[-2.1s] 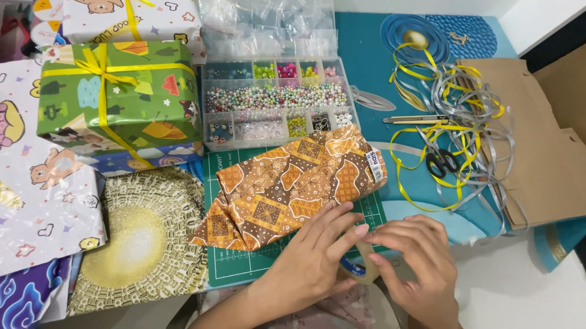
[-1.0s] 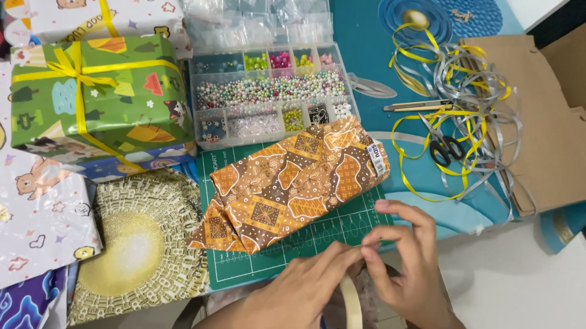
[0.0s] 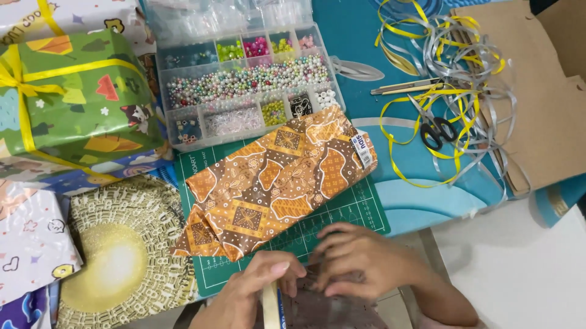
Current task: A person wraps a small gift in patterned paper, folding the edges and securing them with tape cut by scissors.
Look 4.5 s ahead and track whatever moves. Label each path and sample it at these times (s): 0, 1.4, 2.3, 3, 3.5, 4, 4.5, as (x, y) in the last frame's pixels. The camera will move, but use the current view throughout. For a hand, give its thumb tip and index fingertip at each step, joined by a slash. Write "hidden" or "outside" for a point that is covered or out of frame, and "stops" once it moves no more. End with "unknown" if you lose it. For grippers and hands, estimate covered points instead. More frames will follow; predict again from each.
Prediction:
roll of clear tape: (273, 308) (285, 311) (285, 318) (287, 315) (332, 295) (461, 141) (423, 139)
black-handled scissors: (434, 127) (386, 275) (366, 271) (409, 193) (406, 151) stops
left hand: outside/(287, 260) outside/(316, 228) outside/(318, 240) outside/(304, 226) outside/(320, 242) (348, 302)/(342, 239) (340, 264)/(358, 240)
right hand: (324, 295)/(320, 290) (402, 309)/(369, 264) (372, 279)/(346, 264) (395, 211)/(400, 172) (397, 263)/(383, 233) (428, 170)/(448, 164) (384, 257)/(373, 222)

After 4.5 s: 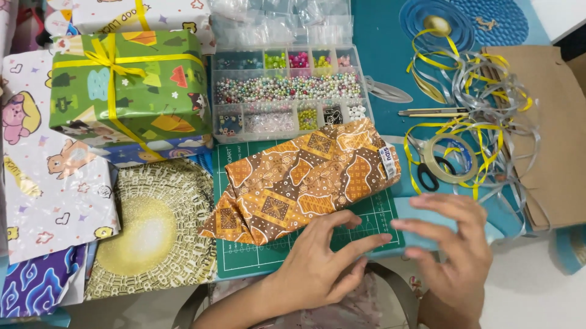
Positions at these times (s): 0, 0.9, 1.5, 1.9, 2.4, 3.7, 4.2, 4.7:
gift in orange-brown patterned paper: (307, 181) (304, 183) (307, 203) (312, 201) (316, 195) (312, 190) (309, 189) (307, 188)
left hand: (362, 259)/(383, 237) (256, 205)/(248, 167) (305, 282)/(304, 254) (305, 274)/(314, 255) (296, 261)/(316, 251) (307, 279)/(313, 281) (306, 280)/(316, 281) (305, 284)/(313, 275)
right hand: (407, 255)/(398, 222) (347, 249)/(407, 212) (352, 199)/(387, 163) (352, 295)/(373, 315) (337, 325)/(343, 314) (333, 279)/(337, 268) (331, 267)/(360, 253) (353, 272)/(343, 260)

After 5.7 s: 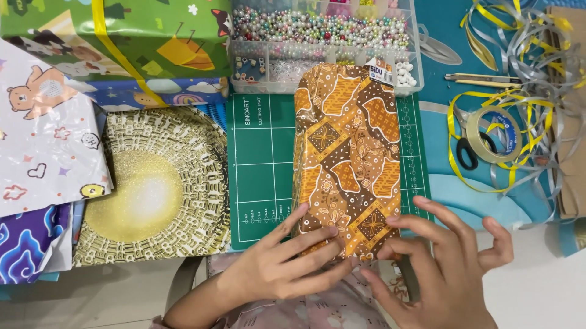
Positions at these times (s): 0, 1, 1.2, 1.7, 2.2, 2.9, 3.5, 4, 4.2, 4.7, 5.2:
gift in orange-brown patterned paper: (348, 163) (348, 162) (350, 162) (351, 160) (352, 160) (354, 160) (350, 188) (340, 191) (344, 191) (345, 195) (330, 194)
left hand: (341, 269)/(352, 263) (341, 269)/(342, 268) (347, 269)/(355, 266) (343, 269)/(346, 267) (344, 270)/(347, 267) (373, 282)/(354, 259) (364, 292)/(338, 267) (281, 249)/(226, 184) (283, 246)/(242, 186) outside/(328, 189) (398, 282)/(402, 170)
right hand: (369, 261)/(388, 259) (366, 255)/(372, 238) (361, 263)/(365, 238) (370, 255)/(370, 240) (356, 258)/(367, 235) (369, 222)/(374, 189) (397, 118)/(396, 91) (428, 203)/(428, 192) (440, 207)/(436, 196) (467, 199)/(474, 177) (401, 188)/(427, 164)

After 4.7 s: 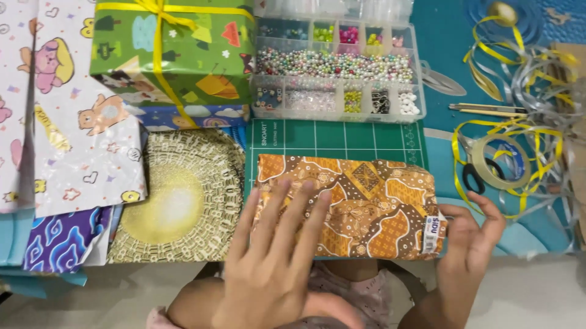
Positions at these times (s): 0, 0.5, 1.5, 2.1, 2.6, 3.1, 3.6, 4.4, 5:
gift in orange-brown patterned paper: (346, 207) (335, 208) (331, 208) (336, 206) (323, 205) stops
left hand: (364, 328)/(327, 196) (397, 295)/(399, 185) (371, 264)/(388, 187) (371, 268)/(379, 203) (369, 261)/(377, 210) (372, 235)/(371, 224) (363, 237)/(375, 219) (369, 247)/(370, 234) (378, 254)/(364, 243)
right hand: (465, 217)/(474, 198) (404, 206)/(430, 184) (403, 249)/(421, 204) (425, 217)/(459, 176) (384, 200)/(403, 179) (374, 200)/(393, 180) (377, 282)/(404, 255) (365, 268)/(378, 242) (408, 248)/(394, 249)

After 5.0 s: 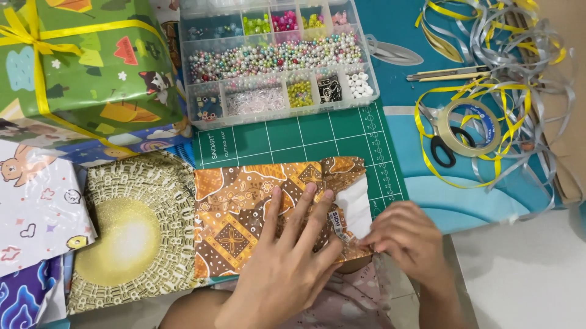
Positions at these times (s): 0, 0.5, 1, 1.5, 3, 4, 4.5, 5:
gift in orange-brown patterned paper: (279, 217) (282, 217) (282, 216) (280, 216) (282, 205) stops
left hand: (343, 257)/(327, 248) (343, 261)/(328, 249) (341, 259)/(329, 247) (336, 264)/(336, 233) (338, 267)/(336, 247) (344, 256)/(334, 257) (340, 260)/(339, 253) (337, 260)/(336, 250)
right hand: (374, 245)/(364, 245) (332, 165)/(330, 165) (342, 166)/(350, 164) (343, 296)/(348, 255) (355, 244)/(357, 238) (339, 232)/(348, 231) (349, 252)/(360, 240) (360, 245)/(363, 250)

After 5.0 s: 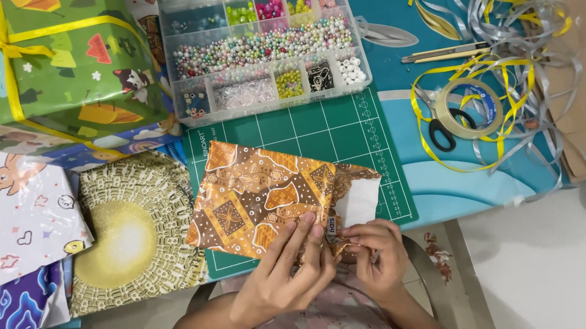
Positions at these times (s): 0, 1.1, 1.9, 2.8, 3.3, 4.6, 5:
left hand: (326, 255)/(327, 244) (330, 231)/(328, 225) (314, 255)/(329, 226) (317, 256)/(326, 222) (322, 246)/(337, 221) (340, 252)/(337, 201) (328, 259)/(349, 206)
right hand: (354, 237)/(357, 242) (344, 206)/(347, 213) (344, 213)/(347, 217) (336, 244)/(361, 213) (354, 273)/(362, 263) (347, 192)/(345, 152) (364, 175)/(364, 146)

